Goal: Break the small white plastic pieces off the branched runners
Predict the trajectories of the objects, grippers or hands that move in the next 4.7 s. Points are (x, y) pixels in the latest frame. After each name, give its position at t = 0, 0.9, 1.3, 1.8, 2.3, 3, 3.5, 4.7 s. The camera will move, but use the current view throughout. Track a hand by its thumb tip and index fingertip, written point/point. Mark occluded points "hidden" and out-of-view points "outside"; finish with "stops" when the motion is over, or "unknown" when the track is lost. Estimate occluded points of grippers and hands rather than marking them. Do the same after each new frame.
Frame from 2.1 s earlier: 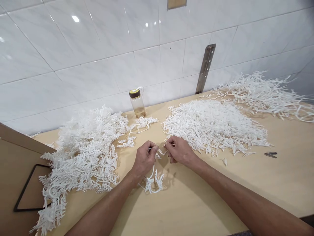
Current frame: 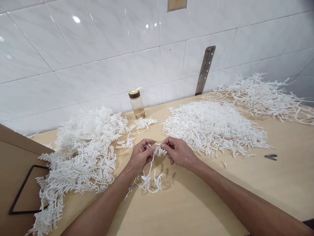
white branched plastic runner: (150, 173) (155, 176) (155, 181) (160, 178) (161, 180) (161, 181) (161, 180) (163, 181)
left hand: (157, 146)/(154, 144) (161, 151)/(161, 155) (162, 156)/(161, 159) (162, 150)/(156, 153) (161, 147)/(158, 155) (161, 149)/(154, 155) (159, 147)/(157, 154) (160, 147)/(152, 155)

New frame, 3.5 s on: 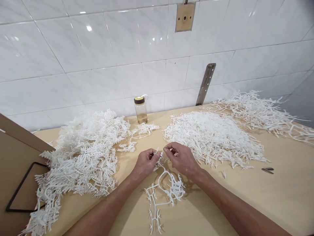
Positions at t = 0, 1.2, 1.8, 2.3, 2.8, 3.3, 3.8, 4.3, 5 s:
right hand: (167, 149)/(165, 152) (166, 151)/(163, 154) (170, 146)/(168, 147) (176, 146)/(168, 138) (168, 153)/(162, 153) (189, 139)/(181, 128) (165, 152)/(162, 152) (163, 152)/(161, 155) (163, 153)/(159, 155)

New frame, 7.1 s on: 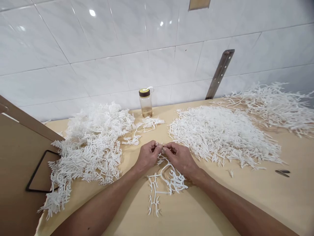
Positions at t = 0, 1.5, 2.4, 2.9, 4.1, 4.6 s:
right hand: (165, 149)/(162, 150) (171, 147)/(170, 150) (166, 148)/(164, 151) (166, 149)/(164, 151) (165, 150)/(165, 149) (166, 151)/(165, 154)

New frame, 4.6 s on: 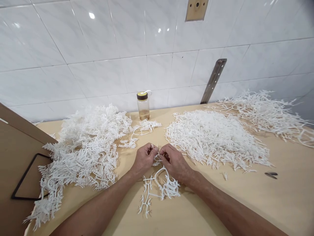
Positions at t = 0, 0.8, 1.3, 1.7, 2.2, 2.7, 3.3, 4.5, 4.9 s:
white branched plastic runner: (158, 183) (159, 177) (157, 180) (155, 181) (157, 175) (160, 173) (157, 181) (169, 185) (168, 184)
left hand: (159, 148)/(157, 154) (157, 145)/(155, 152) (157, 144)/(153, 153) (158, 144)/(154, 152) (157, 145)/(155, 148) (160, 151)/(160, 148) (163, 154)/(160, 157) (165, 154)/(161, 159) (166, 154)/(161, 160)
right hand: (163, 155)/(162, 157) (183, 136)/(185, 139) (160, 157)/(159, 158) (157, 160)/(159, 162) (161, 153)/(161, 158) (164, 151)/(165, 157) (165, 150)/(167, 156) (166, 156)/(167, 159) (166, 156)/(167, 160)

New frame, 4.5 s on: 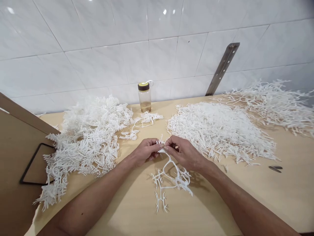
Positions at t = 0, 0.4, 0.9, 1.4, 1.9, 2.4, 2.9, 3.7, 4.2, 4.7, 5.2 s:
white branched plastic runner: (168, 175) (167, 174) (166, 172) (164, 175) (163, 160) (162, 166) (164, 169) (161, 166) (160, 168) (158, 169) (161, 170)
left hand: (166, 145)/(161, 150) (166, 146)/(161, 151) (164, 143)/(156, 148) (168, 143)/(158, 149) (160, 136)/(156, 143) (161, 137)/(158, 145) (164, 140)/(158, 148) stops
right hand: (166, 147)/(168, 151) (166, 148)/(168, 151) (166, 146)/(168, 150) (167, 151)/(169, 155) (175, 137)/(176, 139) (164, 144)/(162, 143) (165, 147)/(165, 150) (163, 147)/(165, 150) (164, 147)/(164, 151) (165, 147)/(162, 149) (163, 147)/(164, 152)

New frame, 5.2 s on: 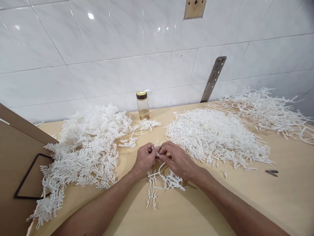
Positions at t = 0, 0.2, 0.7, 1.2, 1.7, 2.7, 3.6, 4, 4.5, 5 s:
white branched plastic runner: (160, 178) (162, 179) (161, 167) (158, 173) (155, 174) (147, 165) (156, 157) (154, 159) (156, 146) (157, 152)
left hand: (161, 147)/(156, 154) (162, 147)/(157, 155) (156, 143)/(152, 149) (159, 144)/(155, 151) (157, 143)/(154, 151) (144, 143)/(140, 148) (148, 141)/(147, 143) (141, 132)/(147, 142) (154, 144)/(156, 150) (152, 138)/(155, 144)
right hand: (162, 154)/(163, 159) (162, 156)/(165, 160) (169, 146)/(171, 149) (161, 153)/(158, 154) (161, 155)/(160, 159) (164, 152)/(157, 152) (165, 154)/(162, 155) (167, 158)/(166, 161) (169, 146)/(167, 146) (173, 141)/(171, 142)

